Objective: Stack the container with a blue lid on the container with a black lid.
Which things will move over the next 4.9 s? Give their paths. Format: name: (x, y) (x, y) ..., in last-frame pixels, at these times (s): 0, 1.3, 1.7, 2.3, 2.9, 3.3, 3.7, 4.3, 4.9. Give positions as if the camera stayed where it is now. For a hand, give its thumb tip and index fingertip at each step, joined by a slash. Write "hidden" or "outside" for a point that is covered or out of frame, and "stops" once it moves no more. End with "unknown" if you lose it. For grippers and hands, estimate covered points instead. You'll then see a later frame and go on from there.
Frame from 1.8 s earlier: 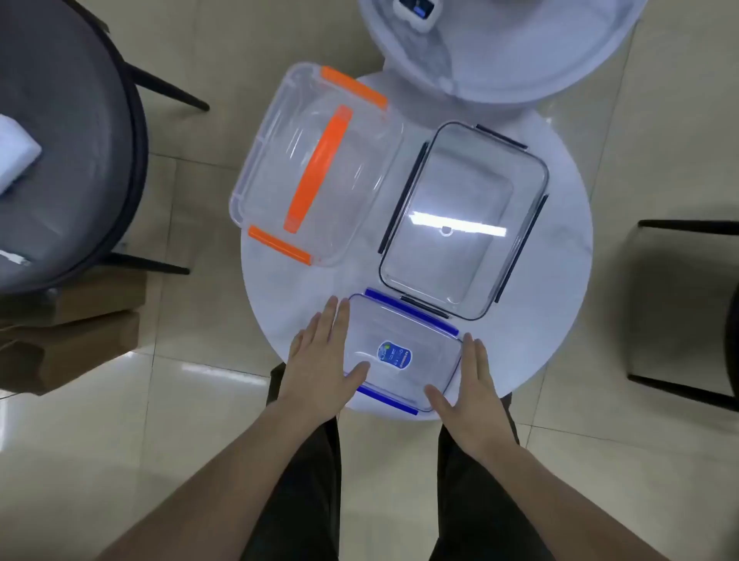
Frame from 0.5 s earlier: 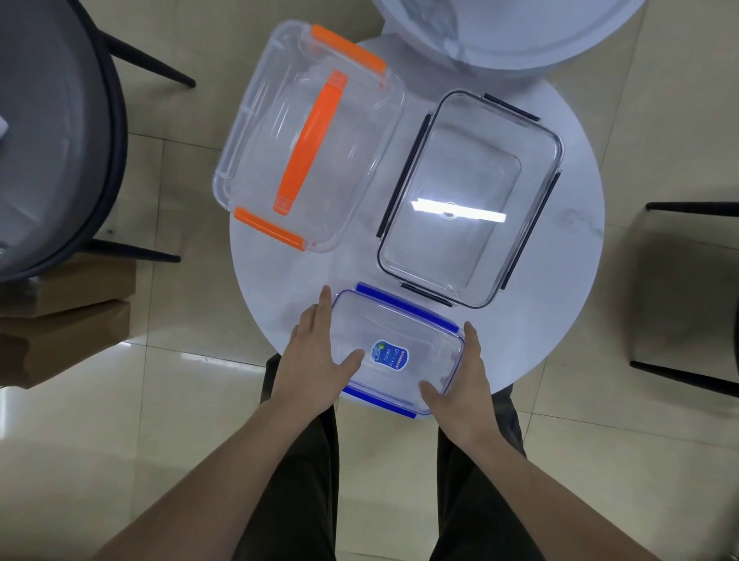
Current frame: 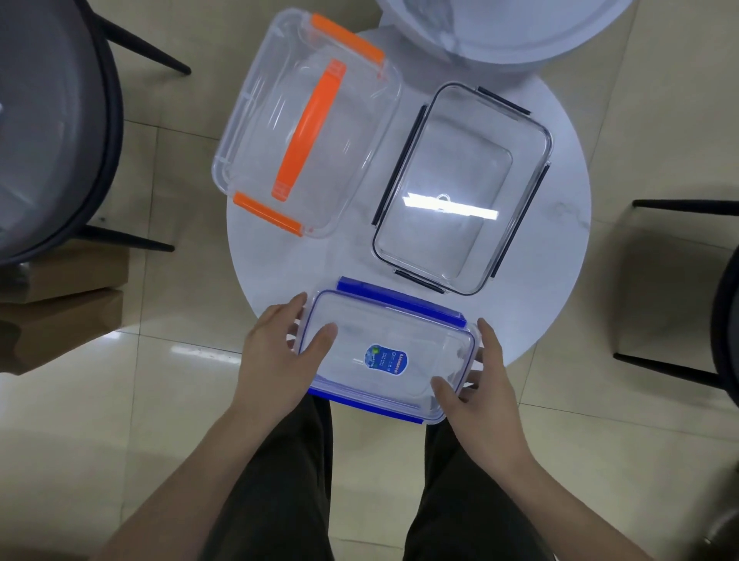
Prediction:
clear container with blue-clip lid: (387, 353) (478, 224) (490, 191) (472, 195) (475, 193) (477, 187) stops
left hand: (334, 326)/(309, 299) (404, 258)/(385, 247) (438, 238)/(409, 246) (434, 261)/(415, 256) (422, 219)/(414, 200) (424, 211)/(398, 187) stops
right hand: (430, 379)/(471, 325) (554, 211)/(584, 193) (516, 224)/(524, 212) (513, 221)/(508, 207) (510, 218)/(512, 215) (509, 211)/(513, 208) (503, 211)/(519, 203) (499, 215)/(518, 204) (503, 208)/(511, 210)

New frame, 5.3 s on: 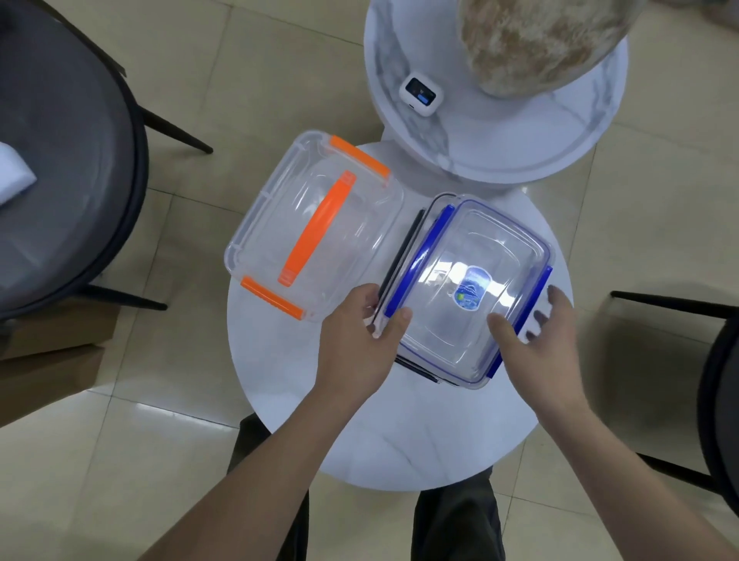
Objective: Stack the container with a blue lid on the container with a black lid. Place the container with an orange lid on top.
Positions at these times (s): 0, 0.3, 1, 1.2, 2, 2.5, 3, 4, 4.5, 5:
clear container with orange handle: (315, 227) (315, 227) (313, 224) (317, 226) (316, 225) (313, 223) (304, 227) (287, 190) (457, 201) (570, 253)
left hand: (405, 307)/(379, 283) (339, 302)/(315, 274) (286, 264)/(236, 225) (298, 265)/(244, 229) (297, 267)/(253, 236) (297, 263)/(250, 249) (265, 267)/(263, 280) (202, 278)/(207, 274) (352, 313)/(329, 296) (532, 383)/(431, 316)
right hand: (494, 313)/(542, 281) (440, 289)/(482, 231) (333, 229)/(378, 161) (333, 235)/(379, 151) (328, 234)/(369, 159) (328, 225)/(361, 149) (319, 229)/(354, 152) (364, 123)/(425, 40) (569, 163)/(559, 140) (652, 276)/(615, 252)

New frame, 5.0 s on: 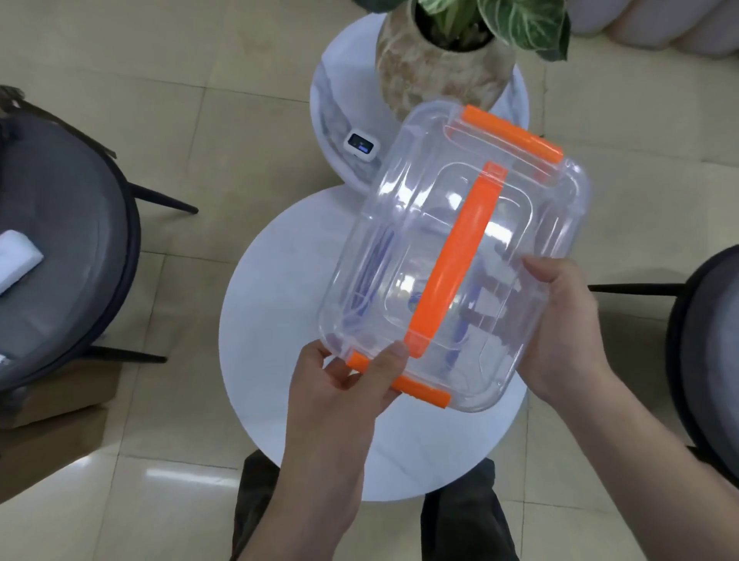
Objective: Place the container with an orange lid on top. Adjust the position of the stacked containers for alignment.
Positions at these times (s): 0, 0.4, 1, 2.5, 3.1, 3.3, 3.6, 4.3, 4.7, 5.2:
clear container with blue-clip lid: (418, 289) (418, 289) (418, 289) (418, 289) (418, 289) (418, 289) (418, 289) (418, 289) (443, 312) (484, 321)
clear container with black-clip lid: (412, 307) (412, 307) (412, 307) (412, 307) (412, 307) (412, 307) (412, 307) (416, 302) (435, 315) (466, 317)
clear container with orange handle: (454, 257) (460, 283) (442, 288) (446, 286) (446, 286) (446, 286) (446, 286) (446, 286) (478, 300) (537, 311)
left hand: (426, 352)/(368, 320) (369, 301)/(362, 275) (379, 310)/(379, 285) (325, 296)/(349, 292) (297, 338)/(311, 341) (308, 337)/(315, 335) (333, 332)/(332, 324) (353, 336)/(349, 322) (376, 357)/(368, 339) (428, 385)/(412, 367)
right hand: (521, 265)/(494, 251) (527, 278)/(496, 268) (503, 278)/(479, 255) (548, 296)/(500, 288) (431, 407)/(424, 404) (385, 404)/(380, 403) (370, 379)/(361, 377) (370, 367)/(365, 365) (408, 392)/(393, 386) (457, 415)/(445, 407)

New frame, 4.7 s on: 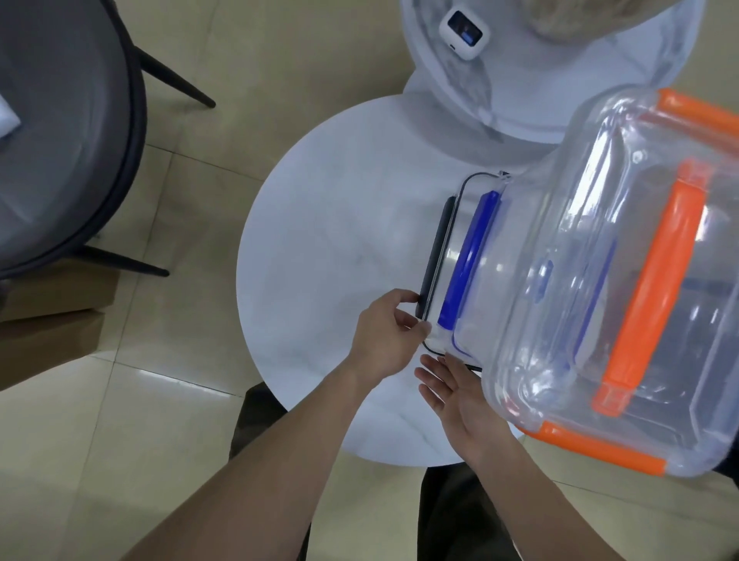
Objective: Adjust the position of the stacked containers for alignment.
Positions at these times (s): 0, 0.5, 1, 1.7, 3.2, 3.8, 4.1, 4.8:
clear container with blue-clip lid: (535, 283) (573, 301) (596, 301) (600, 303) (668, 241) (669, 235) (669, 234) (662, 237)
clear container with black-clip lid: (502, 281) (536, 290) (553, 292) (559, 295) (623, 237) (624, 232) stops
clear container with orange handle: (641, 283) (696, 309) (723, 317) (735, 323) outside outside stops
left hand: (428, 320)/(419, 296) (482, 361)/(464, 338) (514, 369)/(486, 348) (481, 250)/(461, 238) (554, 200)/(532, 189) (558, 193)/(539, 180) (556, 194)/(537, 180) (549, 195)/(533, 181)
right hand: (454, 365)/(434, 353) (499, 395)/(485, 384) (535, 408)/(517, 387) (504, 373)/(487, 379) (574, 321)/(555, 335) (573, 315)/(556, 328) (575, 315)/(557, 328) (569, 313)/(550, 326)

